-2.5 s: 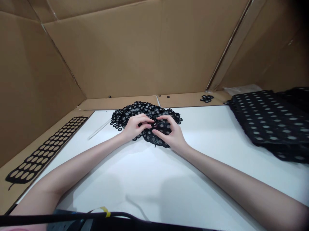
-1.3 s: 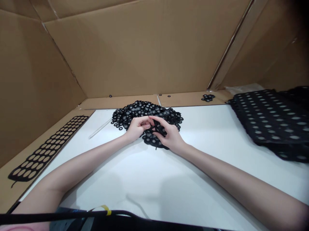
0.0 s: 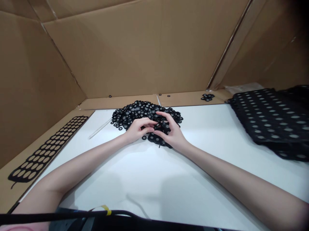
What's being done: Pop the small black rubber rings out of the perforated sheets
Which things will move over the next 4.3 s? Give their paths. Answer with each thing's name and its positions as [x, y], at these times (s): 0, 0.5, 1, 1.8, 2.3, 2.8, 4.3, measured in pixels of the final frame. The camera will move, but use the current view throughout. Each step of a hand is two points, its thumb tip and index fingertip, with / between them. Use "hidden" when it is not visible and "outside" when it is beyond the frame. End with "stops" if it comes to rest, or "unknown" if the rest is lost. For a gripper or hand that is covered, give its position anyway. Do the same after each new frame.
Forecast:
left hand: [153, 128]/[157, 125] [152, 127]/[158, 126] [155, 126]/[158, 127] [152, 120]/[151, 121] [152, 121]/[151, 122] [131, 101]/[131, 102] [155, 124]/[156, 122]
right hand: [155, 130]/[156, 114] [154, 131]/[155, 115] [153, 131]/[155, 116] [152, 133]/[154, 119] [151, 133]/[154, 120] [155, 132]/[157, 118] [154, 128]/[158, 117]

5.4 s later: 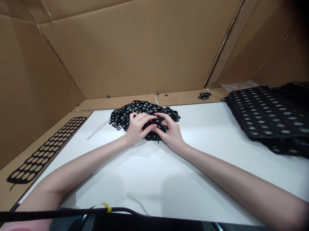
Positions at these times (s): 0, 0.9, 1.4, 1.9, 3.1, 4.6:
left hand: [155, 124]/[156, 120] [145, 115]/[146, 116] [144, 114]/[145, 115] [132, 103]/[135, 104] [152, 128]/[152, 123] [151, 128]/[147, 129]
right hand: [153, 126]/[154, 116] [150, 129]/[146, 115] [150, 129]/[144, 117] [152, 129]/[144, 126] [153, 127]/[153, 124] [151, 132]/[151, 127]

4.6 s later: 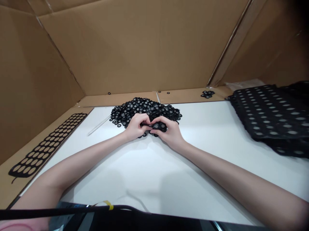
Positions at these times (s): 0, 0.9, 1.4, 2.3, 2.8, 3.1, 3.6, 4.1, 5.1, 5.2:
left hand: [151, 126]/[148, 127] [152, 123]/[148, 125] [149, 121]/[146, 123] [145, 116]/[142, 118] [144, 113]/[142, 116] [140, 109]/[139, 113] [141, 111]/[142, 112] [150, 122]/[154, 117] [154, 126]/[159, 125] [156, 127]/[160, 125]
right hand: [151, 129]/[152, 125] [151, 131]/[149, 124] [152, 131]/[149, 125] [151, 133]/[147, 137] [151, 134]/[151, 136] [152, 136]/[152, 138] [153, 129]/[153, 122] [152, 129]/[157, 118] [153, 127]/[159, 129] [154, 129]/[160, 130]

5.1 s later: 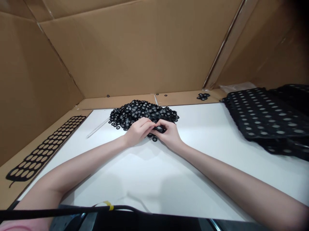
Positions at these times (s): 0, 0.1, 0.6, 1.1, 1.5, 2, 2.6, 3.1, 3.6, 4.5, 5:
black perforated rubber sheet: [158, 129] [158, 129] [157, 131] [153, 129] [152, 129] [151, 129] [152, 131] [154, 133] [157, 129] stops
left hand: [152, 128]/[157, 127] [153, 129]/[157, 126] [154, 128]/[157, 132] [151, 121]/[152, 126] [147, 116]/[146, 118] [146, 117]/[145, 119] [141, 114]/[141, 116] [140, 115]/[143, 115] [137, 115]/[142, 112] [150, 128]/[150, 126] [153, 130]/[151, 126]
right hand: [151, 129]/[157, 131] [152, 130]/[157, 132] [149, 133]/[158, 135] [147, 133]/[152, 124] [146, 134]/[148, 118] [146, 135]/[144, 123] [148, 135]/[147, 140] [146, 137]/[147, 134] [150, 130]/[151, 127] [153, 128]/[152, 125] [154, 129]/[152, 125]

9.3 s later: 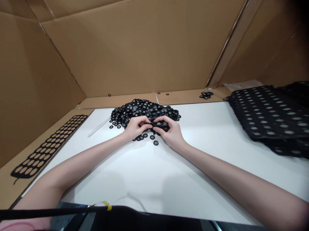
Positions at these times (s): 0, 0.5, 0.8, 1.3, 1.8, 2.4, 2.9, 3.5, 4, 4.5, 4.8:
left hand: [152, 126]/[150, 126] [151, 126]/[150, 124] [149, 123]/[148, 123] [152, 128]/[151, 123] [140, 112]/[140, 114] [143, 114]/[146, 112] [155, 127]/[157, 127] [155, 128]/[158, 125] [153, 125]/[155, 127] [151, 122]/[149, 126] [148, 116]/[147, 120]
right hand: [155, 127]/[155, 123] [154, 130]/[153, 123] [154, 131]/[153, 123] [155, 129]/[154, 120] [154, 134]/[152, 124] [152, 130]/[154, 119] [151, 129]/[154, 128] [154, 131]/[150, 117] [155, 133]/[147, 114] stops

